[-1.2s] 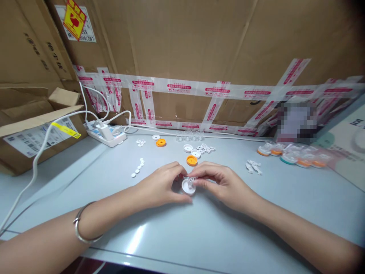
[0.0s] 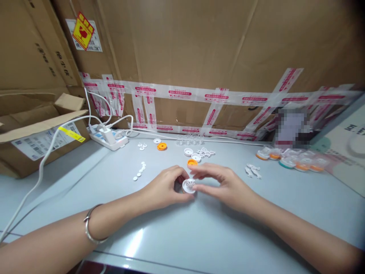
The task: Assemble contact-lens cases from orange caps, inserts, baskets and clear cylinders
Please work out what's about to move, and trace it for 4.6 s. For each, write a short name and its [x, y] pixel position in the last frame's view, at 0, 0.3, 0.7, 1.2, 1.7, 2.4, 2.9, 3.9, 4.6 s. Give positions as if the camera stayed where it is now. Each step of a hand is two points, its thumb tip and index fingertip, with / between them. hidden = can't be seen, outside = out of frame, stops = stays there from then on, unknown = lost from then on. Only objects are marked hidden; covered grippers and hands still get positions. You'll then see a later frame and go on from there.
orange cap with white insert and basket: [189, 186] [187, 169] [183, 160] [183, 156] [184, 157] [187, 165] [190, 173] [188, 176] [191, 183]
clear plastic cylinder: [202, 142] [202, 142] [200, 140] [199, 136] hidden [200, 161] [200, 164] [191, 169] [196, 176]
left hand: [194, 196]/[190, 185] [192, 180]/[191, 169] [185, 166]/[182, 158] [183, 161]/[183, 152] [186, 163]/[186, 152] [189, 173]/[190, 160] [191, 171]/[195, 169] [196, 179]/[195, 180] [198, 192]/[201, 190]
right hand: [196, 184]/[188, 170] [207, 141]/[207, 136] [200, 139]/[202, 132] [207, 138]/[203, 127] [197, 156]/[195, 142] [202, 166]/[190, 156] [197, 162]/[194, 166] [191, 187]/[182, 158] [200, 182]/[191, 179]

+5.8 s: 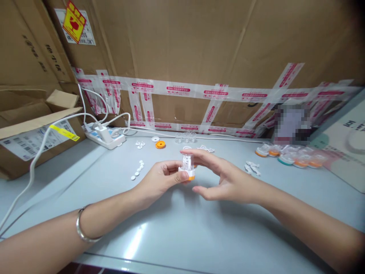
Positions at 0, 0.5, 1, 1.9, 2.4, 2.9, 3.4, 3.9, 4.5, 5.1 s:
orange cap with white insert and basket: [188, 171] [185, 176] [185, 177] [288, 158] [281, 157] stops
clear plastic cylinder: [188, 162] [185, 170] [188, 170] [291, 153] [285, 153] [285, 156] stops
flat white disc: hidden hidden hidden hidden [137, 141] [179, 159] [194, 194] [194, 194] [194, 194] hidden
orange cap: [161, 144] [161, 144] [161, 144] [161, 144] [161, 144] [161, 144] [161, 144] [163, 143] [201, 188] [196, 192]
left hand: [192, 173]/[193, 171] [197, 187]/[188, 175] [193, 187]/[179, 178] [145, 133]/[144, 131] [133, 142]/[138, 141] [175, 157]/[174, 160] [187, 168]/[185, 168] [161, 147]/[162, 148] [184, 181]/[194, 192] [173, 169]/[178, 170]
right hand: [196, 188]/[180, 154] [196, 194]/[179, 163] [183, 177]/[191, 170] [278, 160]/[282, 151] [274, 158]/[287, 151] [282, 157]/[291, 148] [223, 174]/[217, 172] [207, 174]/[203, 176] [209, 173]/[203, 171] [199, 197]/[193, 187]

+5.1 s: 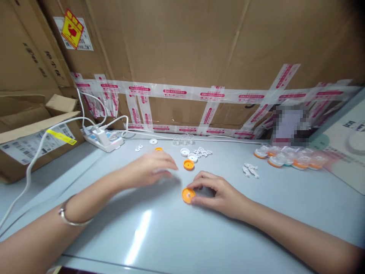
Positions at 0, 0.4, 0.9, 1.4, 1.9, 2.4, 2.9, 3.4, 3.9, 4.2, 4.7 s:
orange cap: [189, 196] [189, 196] [187, 191] [187, 191] [187, 189] [186, 187] stops
small white gear: hidden hidden [130, 163] [145, 170] [163, 177] [185, 186] [186, 185] [185, 188] [186, 184] stops
left hand: [167, 172]/[173, 173] [116, 169]/[119, 170] [127, 165]/[127, 169] [186, 187]/[187, 189] [183, 193]/[187, 195] [182, 186]/[189, 189] [178, 188]/[188, 190] [179, 193]/[186, 193] [137, 162]/[140, 162] [139, 166]/[140, 166] [140, 166]/[140, 167]
right hand: [192, 201]/[187, 191] [191, 203]/[185, 189] [191, 199]/[185, 189] [188, 198]/[184, 189] [188, 196]/[182, 188] [188, 194]/[182, 178] [190, 193]/[185, 186] [190, 193]/[183, 191] [191, 190]/[186, 185] [191, 192]/[185, 183] [191, 193]/[184, 181]

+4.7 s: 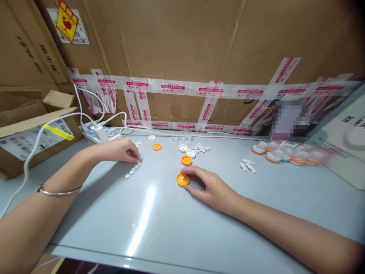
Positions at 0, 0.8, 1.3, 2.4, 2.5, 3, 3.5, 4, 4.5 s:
small white gear: [139, 161] [180, 178] [181, 178] [180, 180] stops
small white gear: hidden hidden hidden [139, 163] [145, 164] [189, 176] [185, 178] stops
left hand: [137, 161]/[138, 163] [177, 179]/[177, 180] [175, 178]/[179, 180] [138, 166]/[138, 166] [136, 164]/[138, 166] [187, 176]/[192, 176] [182, 186]/[186, 175] [183, 186]/[185, 178] [183, 188]/[182, 178]
right hand: [188, 187]/[181, 175] [186, 187]/[181, 173] [187, 188]/[182, 177] [190, 182]/[186, 166] [191, 180]/[187, 166] [192, 179]/[186, 176] [192, 184]/[186, 184] stops

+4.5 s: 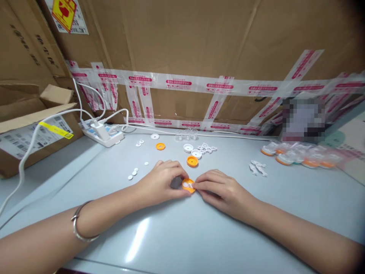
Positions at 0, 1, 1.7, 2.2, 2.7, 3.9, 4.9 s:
round white insert: [188, 148] [188, 148] [190, 148] [191, 149] [181, 161] [183, 176] [189, 184]
left hand: [192, 194]/[190, 183] [156, 140]/[158, 140] [199, 168]/[199, 167] [191, 152]/[192, 151] [181, 161]/[177, 163] [188, 178]/[194, 175] [196, 195]/[194, 191]
right hand: [201, 191]/[193, 189] [211, 172]/[205, 172] [211, 172]/[205, 172] [213, 169]/[207, 170] [205, 185]/[201, 174] [193, 196]/[192, 183] [193, 194]/[191, 185]

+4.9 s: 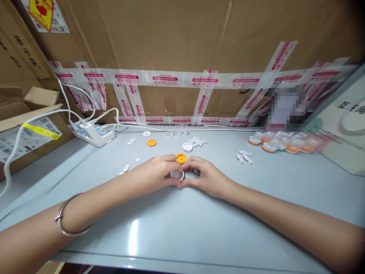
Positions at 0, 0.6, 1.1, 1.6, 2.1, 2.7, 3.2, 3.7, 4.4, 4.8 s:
orange cap: [179, 179] [183, 166] [184, 169] [183, 170] [185, 167] [183, 167] [184, 165] [184, 169] [173, 181] [175, 180]
round white insert: [177, 175] [178, 165] [178, 168] [177, 169] [180, 167] [178, 167] [179, 165] [178, 169] [172, 175] [174, 174]
left hand: [182, 184]/[180, 180] [180, 173]/[182, 160] [182, 177]/[179, 169] [178, 176]/[182, 171] [178, 175]/[181, 165] [176, 174]/[182, 166] [177, 173]/[184, 162] [174, 173]/[181, 168] [171, 183]/[181, 175] [174, 185]/[184, 166]
right hand: [180, 183]/[178, 175] [187, 165]/[177, 166] [187, 167]/[179, 170] [186, 165]/[178, 170] [187, 162]/[178, 168] [187, 163]/[178, 165] [187, 162]/[178, 165] [185, 163]/[176, 167] [186, 163]/[189, 173] [219, 136]/[221, 138]

